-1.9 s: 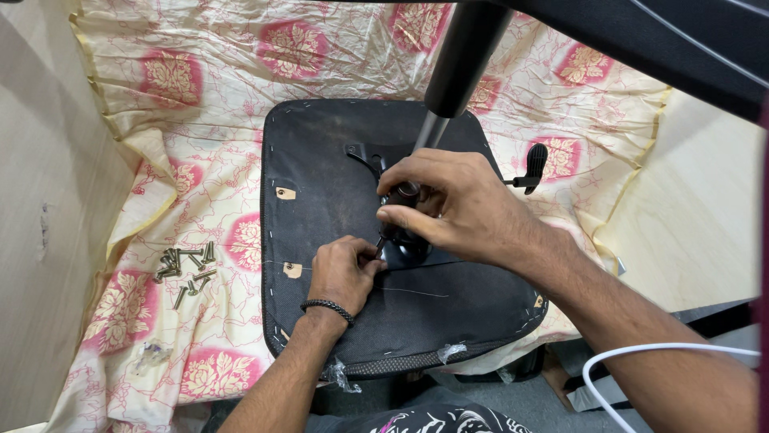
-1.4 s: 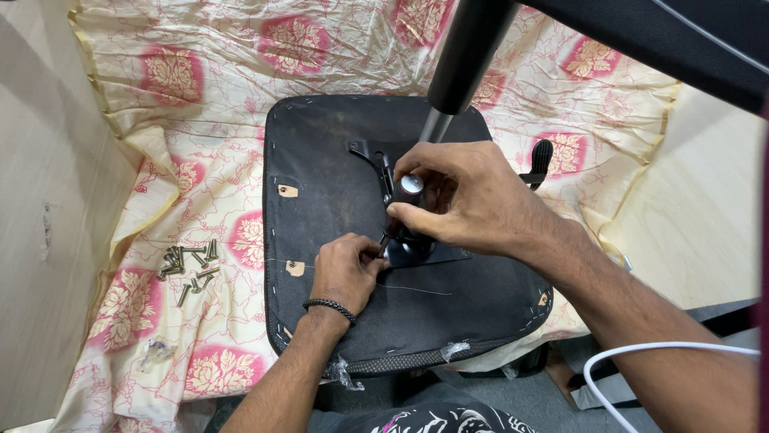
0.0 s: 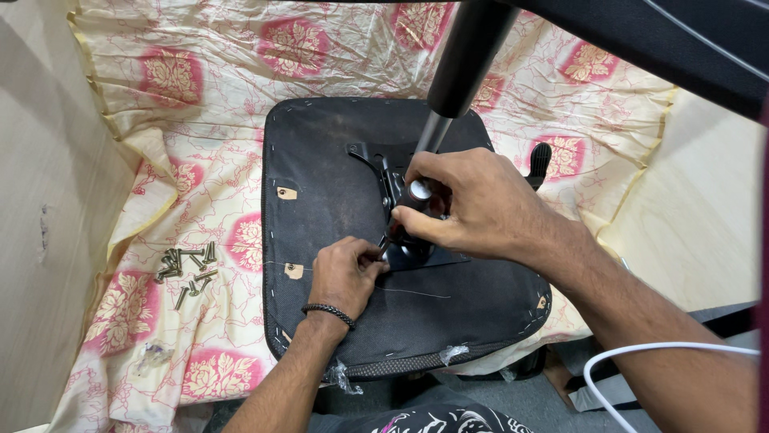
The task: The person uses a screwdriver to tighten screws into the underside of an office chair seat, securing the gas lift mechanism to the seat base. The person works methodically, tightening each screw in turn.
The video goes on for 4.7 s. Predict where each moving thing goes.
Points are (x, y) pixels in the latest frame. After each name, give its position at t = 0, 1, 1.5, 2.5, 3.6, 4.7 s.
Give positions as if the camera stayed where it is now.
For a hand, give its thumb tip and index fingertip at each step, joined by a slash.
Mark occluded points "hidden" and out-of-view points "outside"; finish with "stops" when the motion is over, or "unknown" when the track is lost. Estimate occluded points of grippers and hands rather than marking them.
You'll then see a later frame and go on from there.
left hand: (383, 265)/(377, 257) (382, 264)/(380, 252) (392, 253)/(384, 251) (386, 250)/(386, 245) (394, 253)/(385, 246) (384, 248)/(385, 247)
right hand: (398, 218)/(420, 192) (396, 222)/(407, 194) (391, 216)/(395, 180) (417, 211)/(404, 179) (399, 216)/(401, 178) (413, 215)/(396, 179)

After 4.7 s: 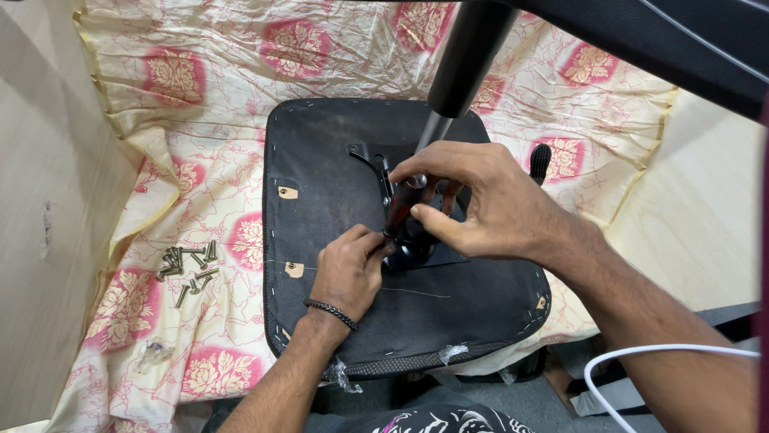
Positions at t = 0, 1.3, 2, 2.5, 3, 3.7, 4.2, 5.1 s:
red and black screwdriver with silver cap: (401, 209) (404, 218) (399, 217) (399, 222) (404, 219) (408, 225) (398, 224) (395, 224)
left hand: (386, 246)/(387, 245) (392, 247)/(387, 243) (394, 250)/(386, 247) (391, 254)/(387, 249) (390, 249)/(388, 251) (403, 251)/(392, 232) (392, 249)/(390, 230) (401, 244)/(391, 228)
right hand: (416, 212)/(399, 176) (397, 221)/(434, 193) (391, 217)/(425, 191) (399, 215)/(410, 190) (412, 211)/(405, 190) (395, 205)/(434, 195) (434, 222)/(395, 195) (412, 217)/(400, 184)

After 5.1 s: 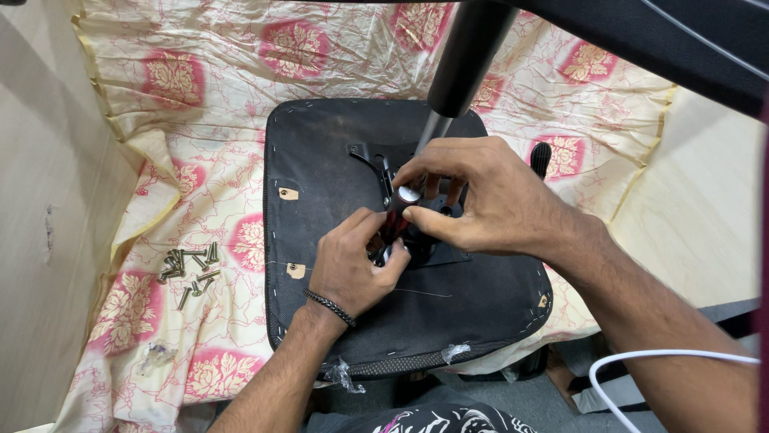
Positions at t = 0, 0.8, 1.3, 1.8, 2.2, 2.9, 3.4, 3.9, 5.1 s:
left hand: (402, 242)/(392, 226) (409, 239)/(391, 221) (410, 243)/(393, 220) (404, 243)/(392, 222) (405, 246)/(392, 224) (405, 248)/(395, 226) (411, 246)/(393, 217) (404, 242)/(394, 219) (406, 235)/(394, 208)
right hand: (413, 214)/(401, 181) (400, 218)/(420, 188) (407, 213)/(409, 187) (419, 209)/(404, 181) (415, 209)/(416, 176) (413, 209)/(412, 175) (409, 215)/(412, 186) (416, 210)/(410, 180) (414, 207)/(409, 176)

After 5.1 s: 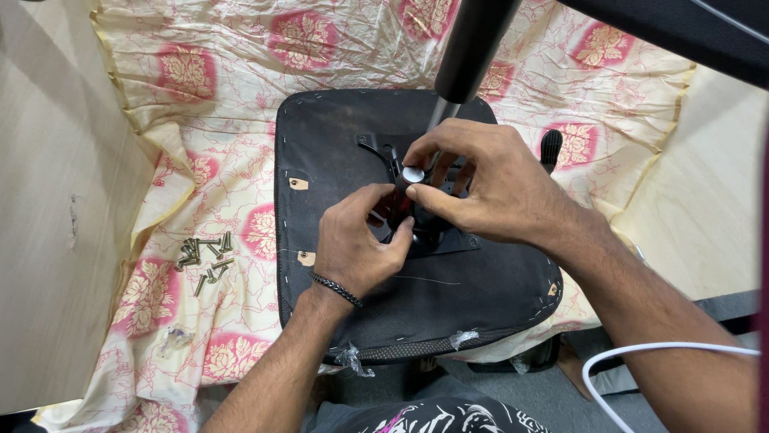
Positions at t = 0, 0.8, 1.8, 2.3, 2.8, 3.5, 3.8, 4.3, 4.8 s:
right hand: (418, 192)/(413, 161) (407, 193)/(415, 163) (411, 203)/(404, 172) (413, 203)/(397, 169) (396, 209)/(418, 172) (426, 208)/(418, 176) (419, 206)/(422, 177) (416, 201)/(422, 172) (431, 212)/(409, 179)

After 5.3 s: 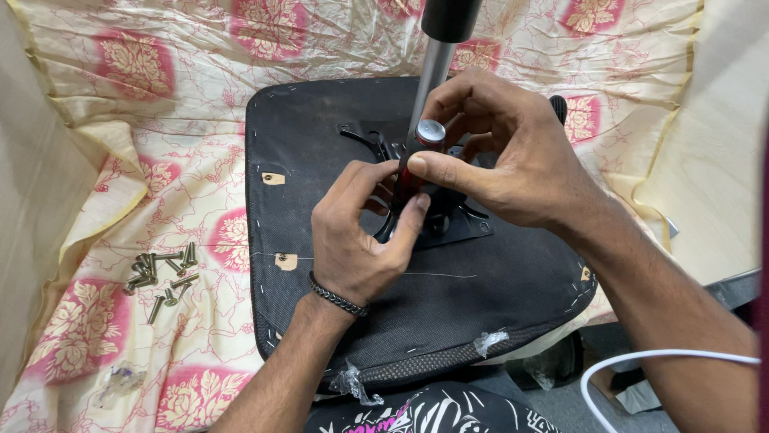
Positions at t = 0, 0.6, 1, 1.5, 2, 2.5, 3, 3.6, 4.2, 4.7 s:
left hand: (419, 200)/(407, 170) (425, 209)/(412, 176) (419, 202)/(408, 184) (430, 204)/(412, 172) (437, 201)/(419, 186) (432, 204)/(399, 164) (415, 201)/(405, 169) (412, 196)/(396, 170) (418, 193)/(400, 181) (437, 210)/(400, 176)
right hand: (420, 170)/(427, 129) (431, 181)/(416, 135) (434, 167)/(412, 127) (435, 172)/(417, 126) (408, 175)/(414, 135) (410, 179)/(413, 130) (408, 177)/(404, 126) (416, 168)/(399, 121) (425, 168)/(409, 130) (403, 186)/(425, 150)

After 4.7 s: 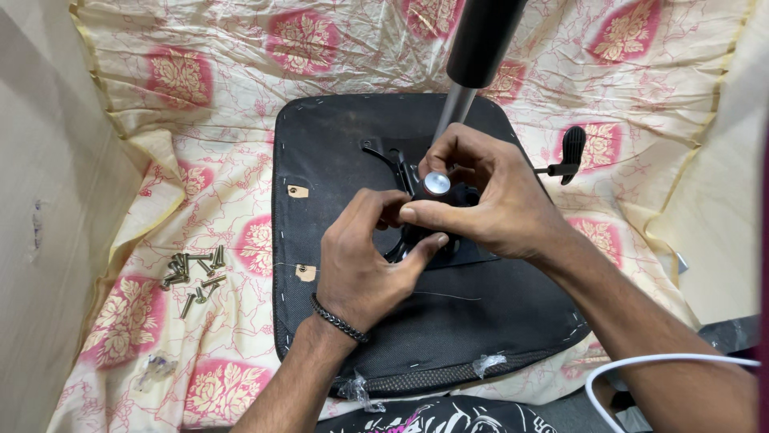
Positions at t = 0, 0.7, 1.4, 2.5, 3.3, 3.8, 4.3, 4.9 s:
red and black screwdriver with silver cap: (417, 218) (416, 224) (421, 221) (425, 216) (437, 210) (432, 210) stops
left hand: (440, 239)/(408, 205) (424, 246)/(410, 206) (422, 239)/(420, 200) (436, 231)/(432, 202) (446, 233)/(429, 206) (447, 233)/(424, 203) (445, 236)/(432, 197) (441, 230)/(430, 197)
right hand: (410, 216)/(433, 183) (423, 223)/(417, 187) (448, 220)/(428, 188) (439, 226)/(460, 192) (454, 213)/(431, 183) (442, 219)/(445, 182) (438, 217)/(445, 185) (443, 220)/(431, 193)

